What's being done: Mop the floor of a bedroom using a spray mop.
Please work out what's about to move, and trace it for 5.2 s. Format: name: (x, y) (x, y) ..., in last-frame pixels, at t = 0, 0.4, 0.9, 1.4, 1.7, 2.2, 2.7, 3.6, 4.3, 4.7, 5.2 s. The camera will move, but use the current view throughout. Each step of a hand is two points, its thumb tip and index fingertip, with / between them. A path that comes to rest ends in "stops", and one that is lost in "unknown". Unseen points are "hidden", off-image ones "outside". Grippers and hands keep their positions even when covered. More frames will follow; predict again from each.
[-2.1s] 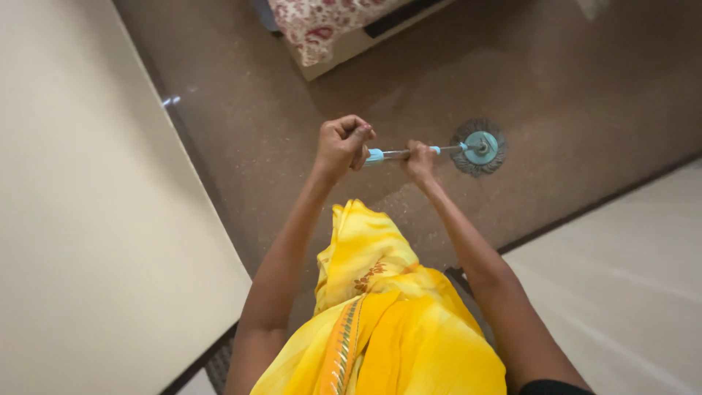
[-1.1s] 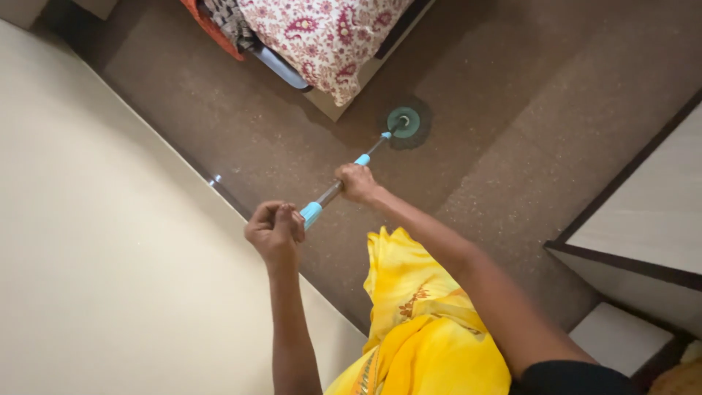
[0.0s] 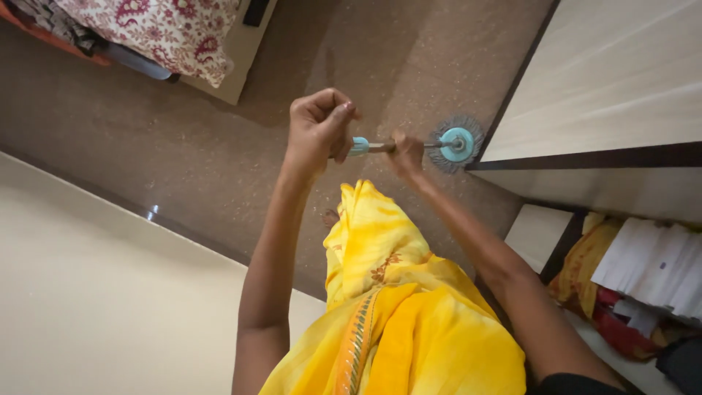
mop with round blue head and metal handle: (417, 146) (350, 161) (206, 178) (221, 126) (283, 110) (365, 118) (262, 163) (78, 188) outside outside outside
left hand: (349, 103)/(352, 117) (293, 177)/(286, 183) (134, 249)/(141, 253) (186, 196)/(191, 197) (236, 161)/(243, 163) (302, 135)/(309, 138) (180, 204)/(191, 201) (21, 251)/(31, 248) outside outside outside
right hand: (388, 141)/(392, 145) (326, 165)/(334, 165) (224, 193)/(221, 193) (244, 152)/(241, 149) (297, 127)/(294, 126) (360, 131)/(360, 129) (273, 175)/(272, 170) (140, 203)/(128, 198) (56, 120)/(45, 120) (31, 122)/(15, 116) outside

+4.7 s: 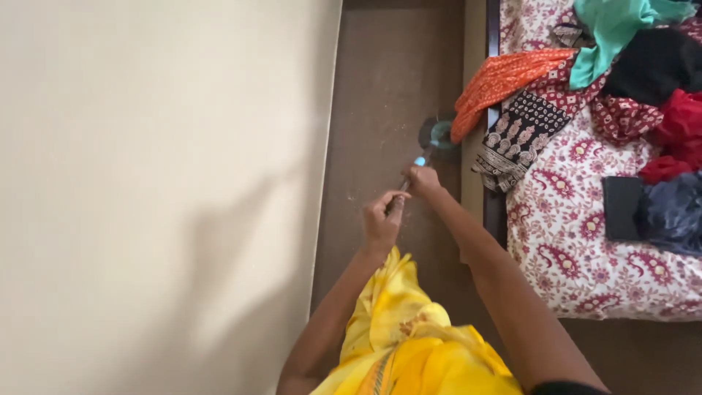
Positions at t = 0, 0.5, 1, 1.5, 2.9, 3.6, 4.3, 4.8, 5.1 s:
mop with round blue head and metal handle: (420, 162) (426, 87) outside (439, 14) outside outside outside outside outside
left hand: (403, 192)/(407, 190) (425, 116)/(426, 114) (442, 21)/(433, 8) (435, 60)/(416, 61) outside (447, 10)/(438, 11) (387, 35)/(379, 33) outside outside
right hand: (404, 182)/(405, 169) (418, 121)/(415, 116) (435, 42)/(427, 29) (436, 46)/(431, 48) outside outside/(436, 4) (372, 43)/(373, 46) outside outside

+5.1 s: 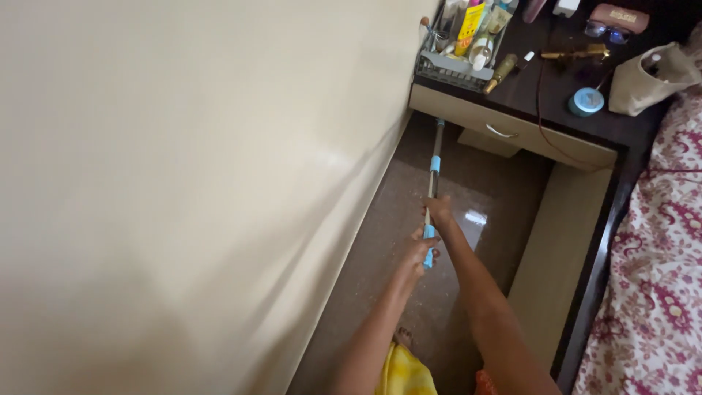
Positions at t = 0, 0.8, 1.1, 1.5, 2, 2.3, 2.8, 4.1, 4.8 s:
mop with round blue head and metal handle: (435, 166) (409, 279) (377, 322) (368, 288) (383, 210) (433, 230) (479, 253) (334, 376) outside
left hand: (438, 241)/(435, 232) (403, 394)/(391, 357) outside (333, 391)/(329, 365) (301, 263)/(295, 247) (346, 265)/(345, 254) (416, 304)/(427, 298) outside outside
right hand: (422, 199)/(424, 203) (392, 303)/(393, 307) (367, 336)/(365, 344) (361, 314)/(359, 300) (358, 234)/(360, 229) (398, 252)/(399, 249) (446, 268)/(450, 260) (333, 383)/(331, 377) outside

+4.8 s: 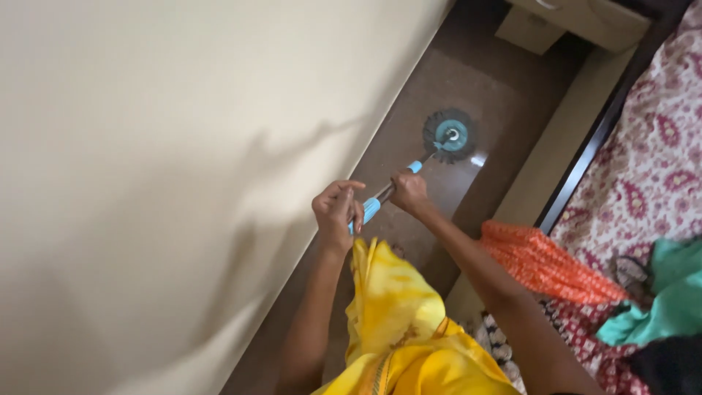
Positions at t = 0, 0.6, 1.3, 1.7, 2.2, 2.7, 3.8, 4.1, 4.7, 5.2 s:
mop with round blue head and metal handle: (414, 168) (426, 220) (461, 99) (430, 60) (396, 127) (306, 280) (382, 225) (409, 249) (309, 365) outside
left hand: (350, 186)/(363, 189) (374, 243)/(381, 247) (417, 127)/(423, 130) (410, 108)/(415, 110) (368, 182)/(376, 183) (239, 374)/(250, 375) (326, 281)/(333, 284) (351, 298)/(357, 304) outside outside
right hand: (394, 186)/(394, 182) (399, 224)/(405, 219) (439, 131)/(439, 126) (419, 100)/(418, 93) (388, 163)/(388, 158) (312, 286)/(314, 281) (372, 240)/(372, 236) (396, 258)/(397, 253) (310, 353)/(310, 345) (284, 388)/(284, 377)

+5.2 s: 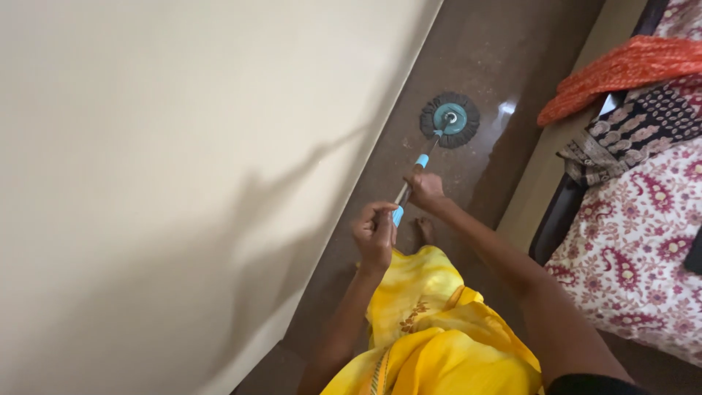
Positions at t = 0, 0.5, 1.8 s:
mop with round blue head and metal handle: (421, 161) (453, 97) (356, 244)
left hand: (388, 211)/(395, 212) (434, 143)/(439, 143) (309, 325)/(318, 321)
right hand: (407, 192)/(406, 182) (439, 136)/(436, 128) (352, 260)/(353, 253)

